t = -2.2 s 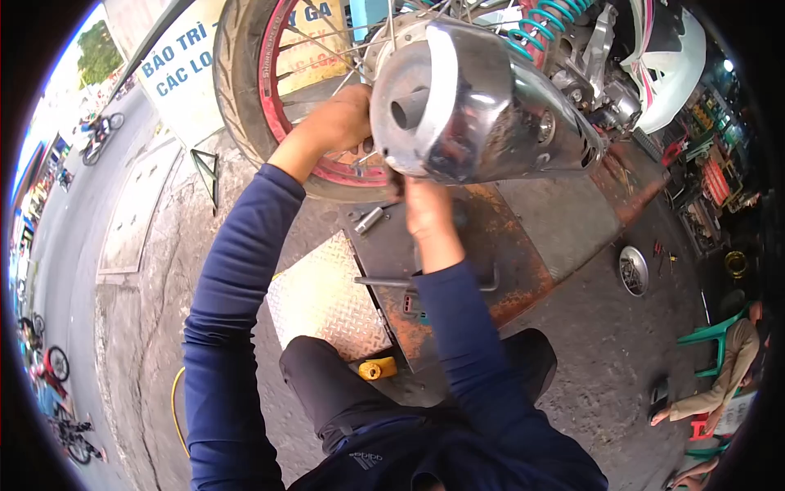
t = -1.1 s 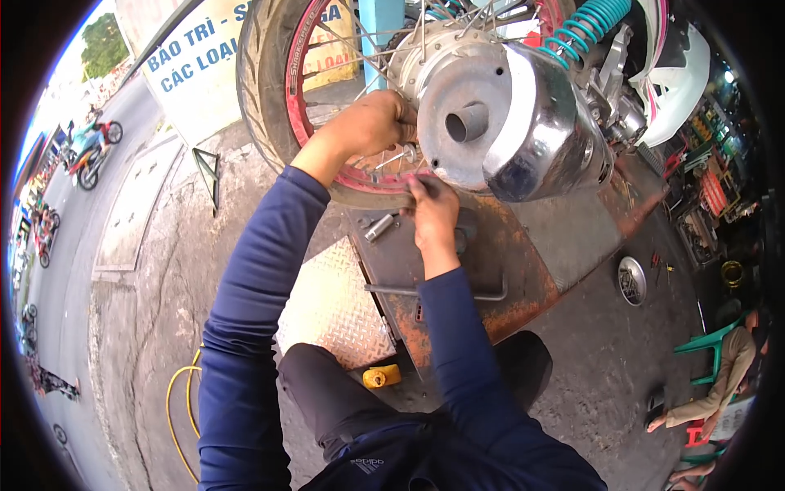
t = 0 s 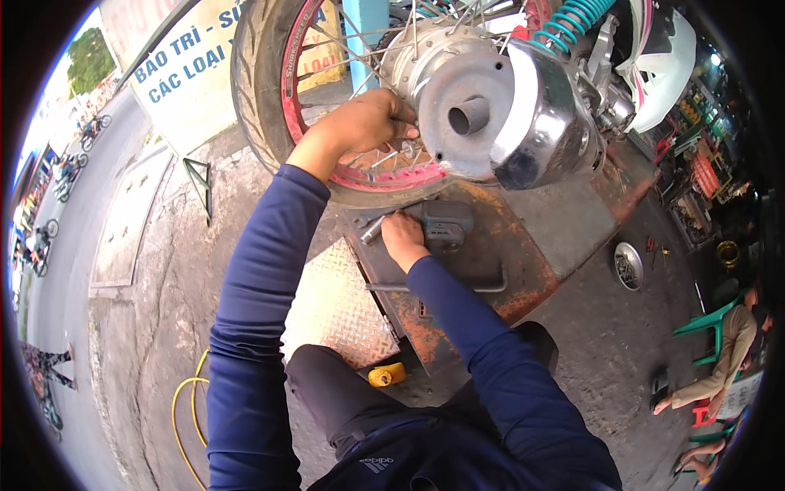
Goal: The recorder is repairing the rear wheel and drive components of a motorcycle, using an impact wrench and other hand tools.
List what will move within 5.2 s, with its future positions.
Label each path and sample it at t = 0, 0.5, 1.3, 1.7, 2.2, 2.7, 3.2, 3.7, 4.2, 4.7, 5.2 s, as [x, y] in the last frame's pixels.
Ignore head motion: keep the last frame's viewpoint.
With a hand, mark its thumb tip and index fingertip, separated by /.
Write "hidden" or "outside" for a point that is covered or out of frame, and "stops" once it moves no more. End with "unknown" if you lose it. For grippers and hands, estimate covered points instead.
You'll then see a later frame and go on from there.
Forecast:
right hand: [390, 227]/[391, 227] [392, 230]/[395, 231] [406, 160]/[399, 154] [408, 156]/[401, 146] [398, 154]/[400, 155] [388, 160]/[386, 161] [410, 208]/[410, 161] [411, 205]/[413, 169] [407, 211]/[405, 160] [412, 210]/[411, 177] [506, 115]/[492, 105]

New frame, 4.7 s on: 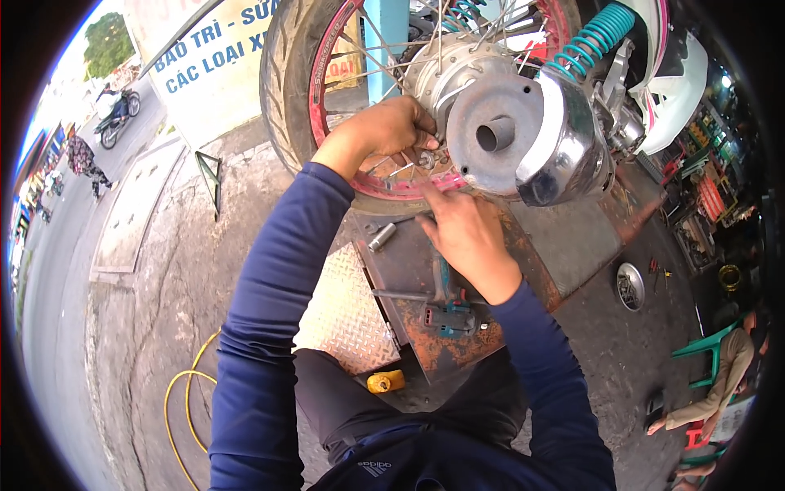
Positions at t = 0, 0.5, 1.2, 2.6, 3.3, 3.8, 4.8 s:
left hand: [440, 143]/[436, 136] [437, 140]/[423, 146] [436, 139]/[420, 146] [413, 172]/[410, 156] [397, 168]/[388, 154] [400, 171]/[393, 155] [362, 177]/[356, 166]
right hand: [425, 220]/[427, 187] [521, 132]/[508, 121] [444, 158]/[453, 146] [438, 169]/[444, 151] [437, 171]/[438, 164] [432, 178]/[431, 161] [601, 224]/[601, 226]

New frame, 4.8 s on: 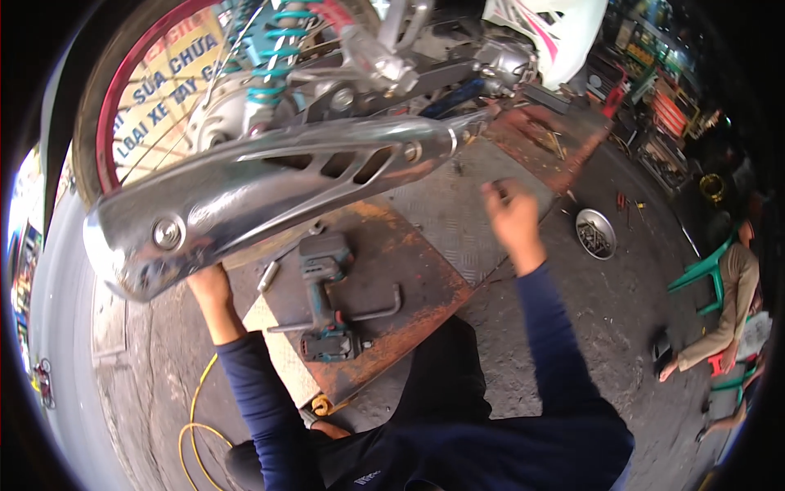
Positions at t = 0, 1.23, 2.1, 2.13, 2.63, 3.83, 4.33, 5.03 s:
red-rimmed spoked rear wheel: [221, 120] [221, 120] [221, 120] [221, 120] [218, 112] [196, 148] [242, 126] [217, 240]
left hand: [208, 242]/[203, 234] [197, 278]/[185, 266] [169, 279]/[153, 267] [168, 278]/[151, 267] [147, 245]/[133, 234] [221, 270]/[216, 230] [270, 252]/[284, 230] [219, 132]/[203, 116]
right hand: [490, 192]/[495, 193] [574, 107]/[566, 97] [571, 90]/[571, 89] [571, 91]/[571, 89] [556, 161]/[563, 144] [227, 188]/[248, 171] [230, 192]/[247, 172] [230, 216]/[214, 182]

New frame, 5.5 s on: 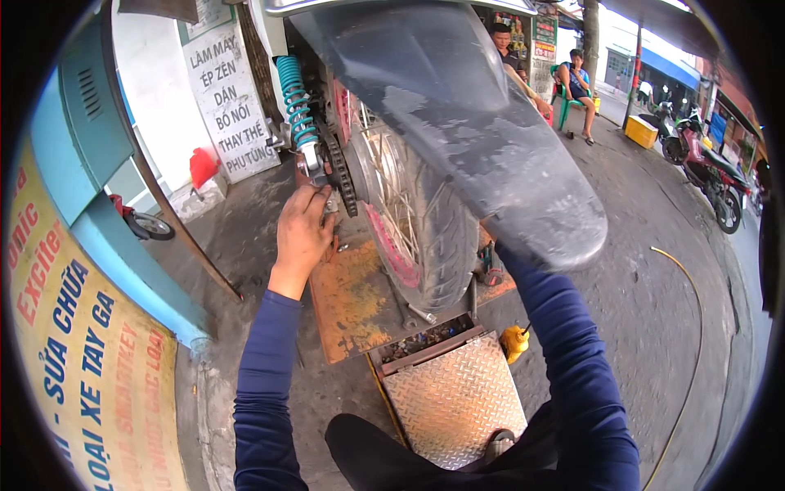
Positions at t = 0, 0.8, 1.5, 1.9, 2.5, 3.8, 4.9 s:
red-rimmed spoked rear wheel: [411, 203] [411, 203] [418, 283] [376, 200] [357, 194] [420, 209] [420, 209]
left hand: [333, 217]/[329, 189] [332, 218]/[328, 191] [360, 241]/[351, 226] [371, 262]/[362, 251] [377, 271]/[365, 259] [249, 193]/[254, 156] [316, 225]/[312, 200]
right hand: [456, 178]/[457, 152] [451, 164]/[454, 153] [429, 143]/[426, 146] [427, 141]/[425, 144] [429, 139]/[423, 154] [430, 144]/[423, 159] [444, 202]/[445, 181]

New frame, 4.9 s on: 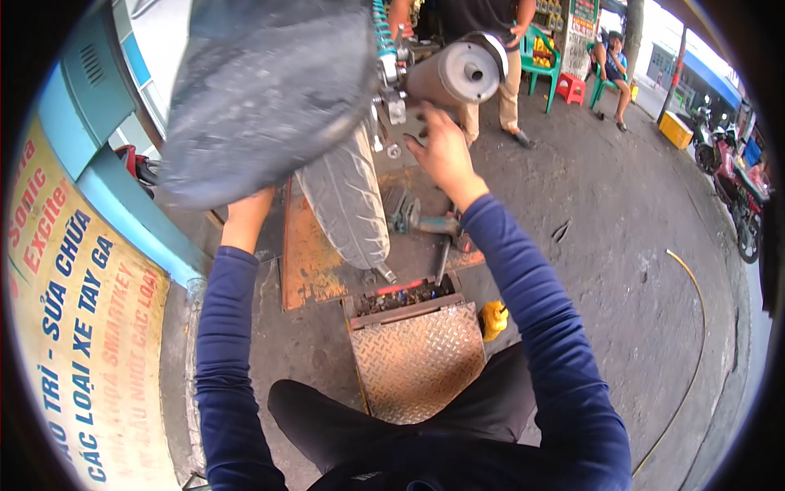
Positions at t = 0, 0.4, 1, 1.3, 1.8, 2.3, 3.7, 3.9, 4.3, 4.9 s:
teal cordless impact wrench: [426, 222] [433, 220] [401, 378] [336, 378] [298, 357] [226, 261] [206, 206] [206, 207] [208, 203] [212, 212]
chrome deep socket: [386, 273] [386, 273] [386, 273] [385, 267] [331, 308] [253, 190] [249, 144] [251, 143] [253, 142] hidden
steel combination spanner: hidden hidden hidden hidden hidden hidden hidden hidden [420, 170] [412, 130]
left hand: [272, 171]/[269, 147] [411, 293]/[388, 272] [405, 382]/[408, 356] [352, 370]/[337, 363] [302, 350]/[298, 335] [241, 235]/[211, 242] [222, 182]/[193, 183] [224, 181]/[192, 185] [226, 179]/[202, 180] [221, 179]/[194, 180]
right hand: [412, 153]/[414, 130] [437, 234]/[433, 222] [420, 353]/[411, 344] [389, 276]/[394, 272] [317, 305]/[317, 302] [348, 272]/[365, 259] [409, 156]/[410, 153] [410, 157]/[413, 151] [433, 175]/[439, 176] [414, 160]/[418, 146]

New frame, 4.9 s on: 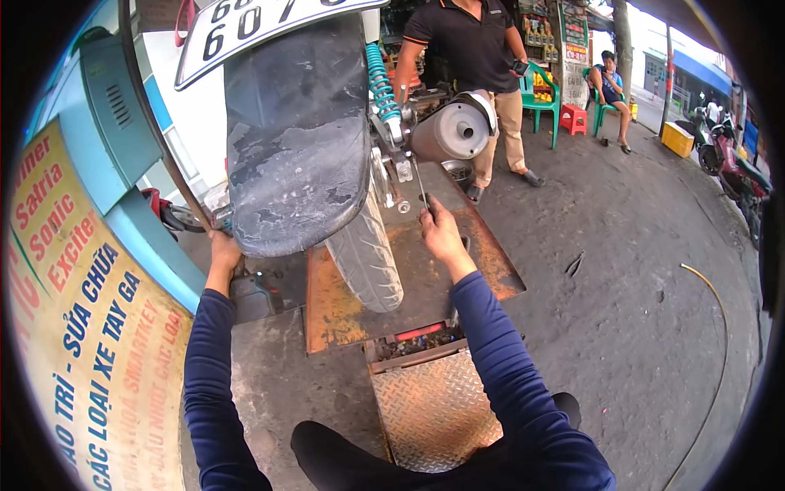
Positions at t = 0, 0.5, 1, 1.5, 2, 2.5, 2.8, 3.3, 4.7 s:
teal cordless impact wrench: [240, 260] [243, 253] [244, 250] [249, 249] [250, 246] [299, 305] [326, 301] [340, 299] [338, 378]
chrome deep socket: hidden hidden [279, 196] [282, 194] [285, 194] [330, 260] [356, 263] [367, 267] [312, 334]
steel combination spanner: [421, 184] [419, 182] hidden hidden hidden hidden hidden hidden [430, 285]
left hand: [248, 231]/[222, 230] [249, 234]/[222, 227] [254, 232]/[221, 231] [256, 232]/[220, 231] [262, 240]/[224, 229] [307, 301]/[270, 286] [337, 300]/[307, 289] [346, 288]/[323, 277] [320, 339]/[309, 330]
right hand: [424, 212]/[427, 199] [429, 208]/[428, 200] [427, 211]/[430, 189] [426, 213]/[412, 192] [432, 202]/[424, 186] [431, 270]/[434, 269] [424, 297]/[426, 289] [422, 305]/[423, 294] [340, 394]/[335, 383]

